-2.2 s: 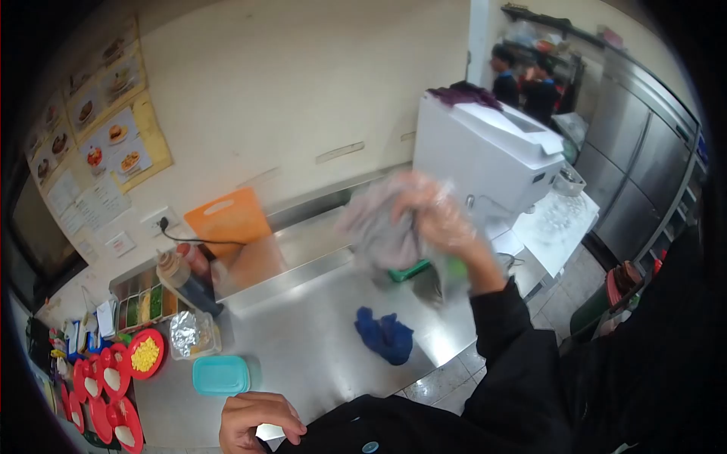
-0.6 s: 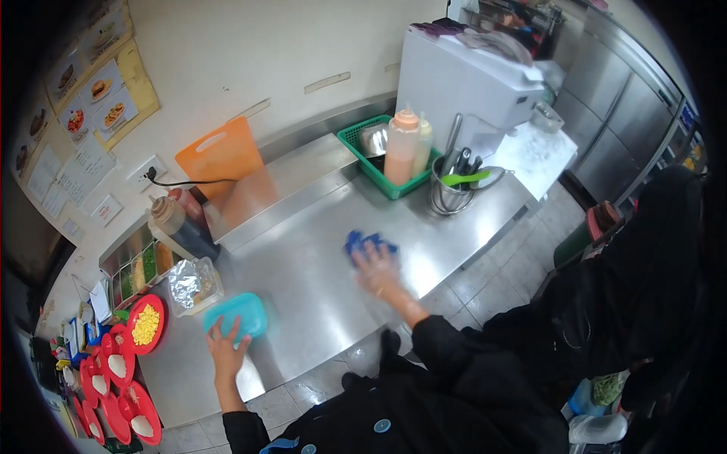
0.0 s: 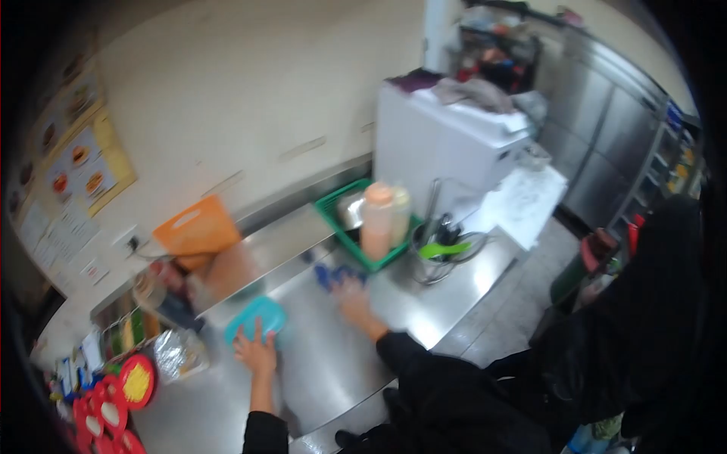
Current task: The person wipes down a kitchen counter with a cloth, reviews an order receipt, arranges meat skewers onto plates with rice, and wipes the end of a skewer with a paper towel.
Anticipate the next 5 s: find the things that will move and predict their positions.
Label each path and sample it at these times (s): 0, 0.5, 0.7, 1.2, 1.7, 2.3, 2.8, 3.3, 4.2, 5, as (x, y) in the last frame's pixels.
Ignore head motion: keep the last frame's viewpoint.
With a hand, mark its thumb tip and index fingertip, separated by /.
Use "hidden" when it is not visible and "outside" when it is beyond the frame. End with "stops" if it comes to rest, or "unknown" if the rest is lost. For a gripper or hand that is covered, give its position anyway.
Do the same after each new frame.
blue cloth: (338, 277) (471, 272) (489, 247) (369, 340) (287, 225) (285, 221) (256, 306) (261, 396) (274, 419) (482, 256)
teal lidded container: (256, 321) (310, 286) (338, 279) stops
clear container with foil: (181, 354) (181, 354) (181, 354) (181, 354) (181, 354) (181, 354) (181, 354) (182, 356) (191, 340) (277, 296)
left hand: (271, 335)/(258, 321) (323, 299)/(312, 286) (356, 291)/(345, 277) (310, 306)/(294, 292) (206, 298)/(230, 299) (204, 302)/(228, 301) (201, 378)/(205, 374) (165, 381)/(172, 383) (174, 373)/(179, 375) (255, 365)/(250, 362)
right hand: (341, 296)/(334, 281) (465, 283)/(464, 270) (482, 255)/(483, 243) (385, 359)/(381, 353) (293, 235)/(289, 219) (294, 241)/(286, 227) (265, 317)/(253, 303) (277, 395)/(258, 397) (291, 420)/(277, 422) (472, 265)/(473, 255)

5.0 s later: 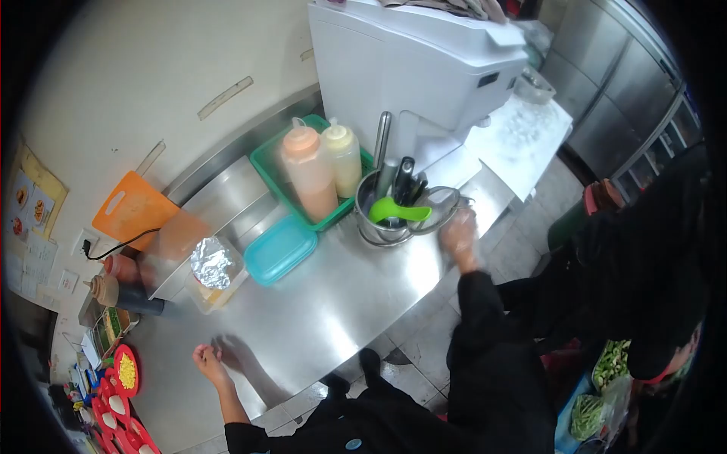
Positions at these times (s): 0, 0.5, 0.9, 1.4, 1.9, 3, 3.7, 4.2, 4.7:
blue cloth: (463, 208) (465, 225) (240, 388) (152, 417) (272, 380) (305, 325) stops
small curled receipt: hidden hidden hidden hidden hidden hidden hidden (136, 415) (151, 421)
printed order receipt: hidden hidden hidden hidden (74, 362) (74, 362) (59, 361) (128, 421) (128, 411)
left hand: (206, 348)/(202, 344) (204, 419)/(194, 416) outside outside outside (94, 393)/(93, 388) (60, 359)/(58, 355) (133, 408)/(133, 401) (125, 397)/(121, 391)
right hand: (448, 220)/(451, 207) (461, 236)/(461, 223) (238, 401)/(226, 400) (153, 436)/(147, 431) (276, 419)/(256, 412) (135, 392)/(129, 384) (130, 398)/(124, 390) (137, 411)/(140, 410) (139, 401)/(143, 398)

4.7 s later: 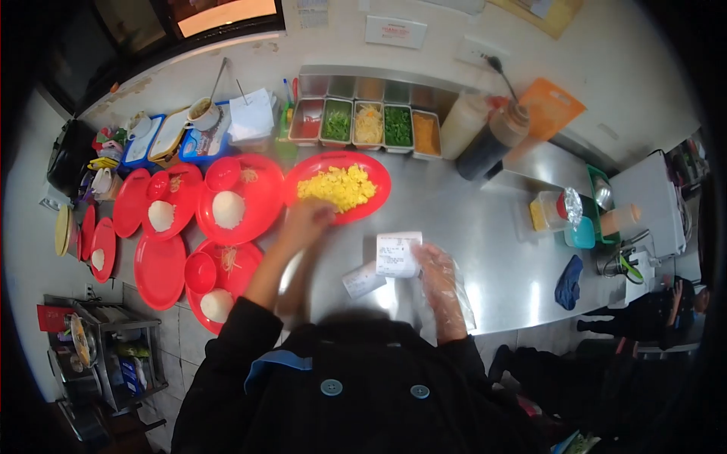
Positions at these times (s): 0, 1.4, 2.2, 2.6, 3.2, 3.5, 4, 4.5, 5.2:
printed order receipt: (399, 254) (502, 209) hidden hidden (488, 10) (481, 42) (487, 54) (492, 65) (506, 144)
handwritten order list: hidden hidden hidden hidden (562, 128) (531, 134) (536, 142) (494, 166) (473, 208)
left hand: (331, 219)/(334, 207) (346, 108)/(348, 99) unknown
right hand: (417, 250)/(412, 247) (499, 209)/(502, 184) unknown

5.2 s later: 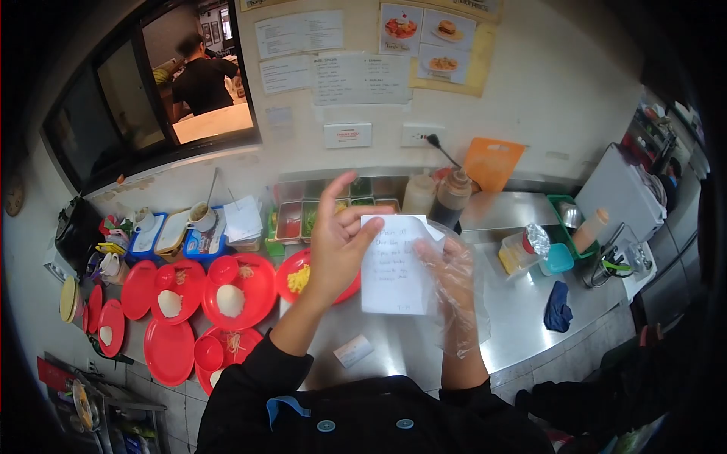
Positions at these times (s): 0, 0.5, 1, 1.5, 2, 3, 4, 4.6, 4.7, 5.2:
printed order receipt: (395, 216) hidden hidden hidden hidden (388, 243) (435, 231) hidden hidden hidden
short printed receipt: hidden hidden hidden hidden hidden hidden (436, 251) (373, 214) (320, 188) (423, 210)
handwritten order list: (399, 264) (398, 267) (400, 272) (402, 270) (398, 272) (412, 244) (450, 243) (416, 294) (426, 295) (422, 286)
left hand: (383, 219)/(354, 177) (381, 227)/(349, 179) (387, 235)/(357, 185) (375, 227)/(384, 226) (384, 229)/(376, 205) (381, 250)/(364, 199) (383, 255)/(372, 217) (320, 225)/(337, 216) (287, 209)/(301, 195) (410, 261)/(390, 204)
right hand: (417, 244)/(415, 233) (418, 246)/(419, 233) (419, 248)/(422, 238) (421, 248)/(426, 238) (414, 252)/(421, 241) (432, 252)/(417, 255) (462, 265)/(451, 265) (439, 292)/(439, 280) (446, 288)/(446, 282) (435, 289)/(436, 273)

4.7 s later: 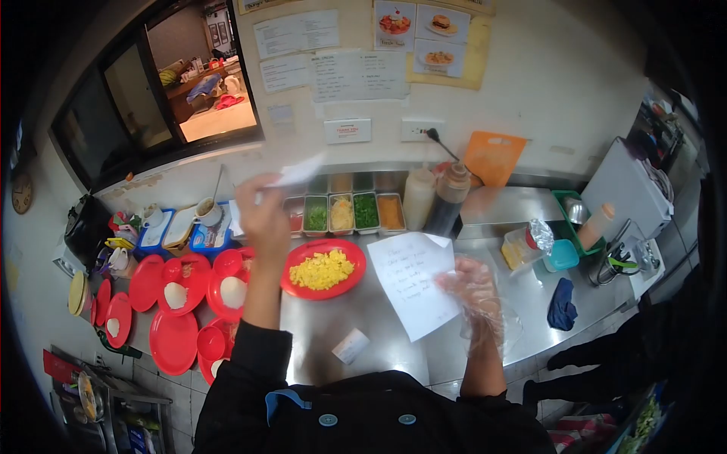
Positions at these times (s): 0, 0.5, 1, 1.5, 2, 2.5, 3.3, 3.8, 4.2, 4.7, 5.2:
printed order receipt: hidden hidden (406, 258) (414, 252) (423, 245) (423, 245) (416, 248) (412, 250) hidden hidden hidden
short printed receipt: (295, 173) (366, 185) (388, 306) stops
handwritten order list: (416, 284) (409, 274) (444, 270) (412, 281) (417, 280) (416, 282) (407, 275) (438, 249) (420, 258) (607, 44) hidden
left hand: (279, 199)/(292, 185) (395, 247)/(376, 192) (379, 313)/(384, 303) (402, 256)/(398, 233) (406, 258)/(404, 235) (405, 256)/(396, 222) (386, 242)/(382, 237) (392, 268)/(383, 224) (402, 254)/(400, 232) (398, 291)/(386, 268) (393, 305)/(378, 283)
right hand: (436, 278)/(437, 271) (423, 277)/(425, 262) (450, 268)/(453, 253) (424, 280)/(425, 267) (429, 271)/(430, 265) (430, 270)/(431, 265) (424, 274)/(424, 268) (431, 282)/(434, 270) (443, 259)/(437, 257) (622, 69)/(619, 69) unknown

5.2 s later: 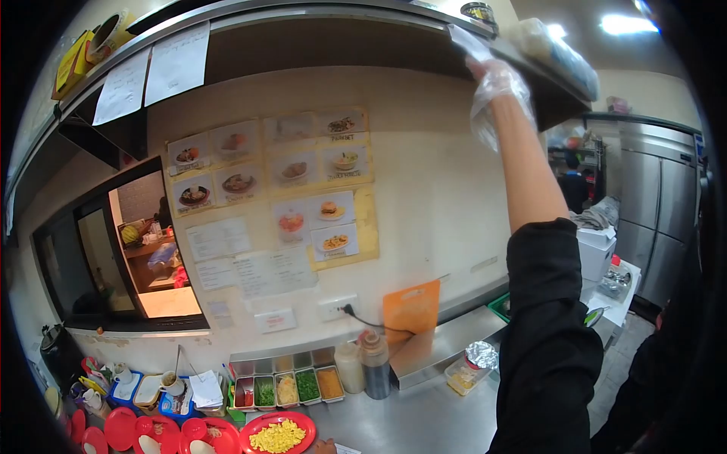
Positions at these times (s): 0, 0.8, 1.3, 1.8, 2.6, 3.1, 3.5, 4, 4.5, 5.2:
short printed receipt: (346, 449) (346, 449) (346, 449) (346, 449) (346, 449) (346, 449) (348, 451) (171, 338) hidden hidden
handwritten order list: (470, 44) (349, 236) (360, 273) (450, 63) (460, 61) (460, 61) (460, 61) (460, 61) (460, 61) hidden
short handwritten note: (177, 64) (177, 64) (177, 64) (177, 64) (177, 64) hidden hidden hidden (224, 389) (228, 410)
left hand: outside/(330, 442) (281, 282)/(282, 249) (297, 261)/(291, 252) (241, 270)/(277, 243) (236, 406)/(241, 393) outside (348, 449)/(343, 442) (160, 335)/(167, 324) (191, 373)/(198, 365) (235, 403)/(240, 396)
right hand: (479, 49)/(475, 56) (375, 232)/(363, 189) (385, 264)/(387, 242) (457, 82)/(452, 77) (472, 62)/(456, 85) (301, 257)/(301, 234) (233, 155)/(238, 134) (178, 110)/(180, 98) (258, 385)/(261, 378) (263, 410)/(268, 405)

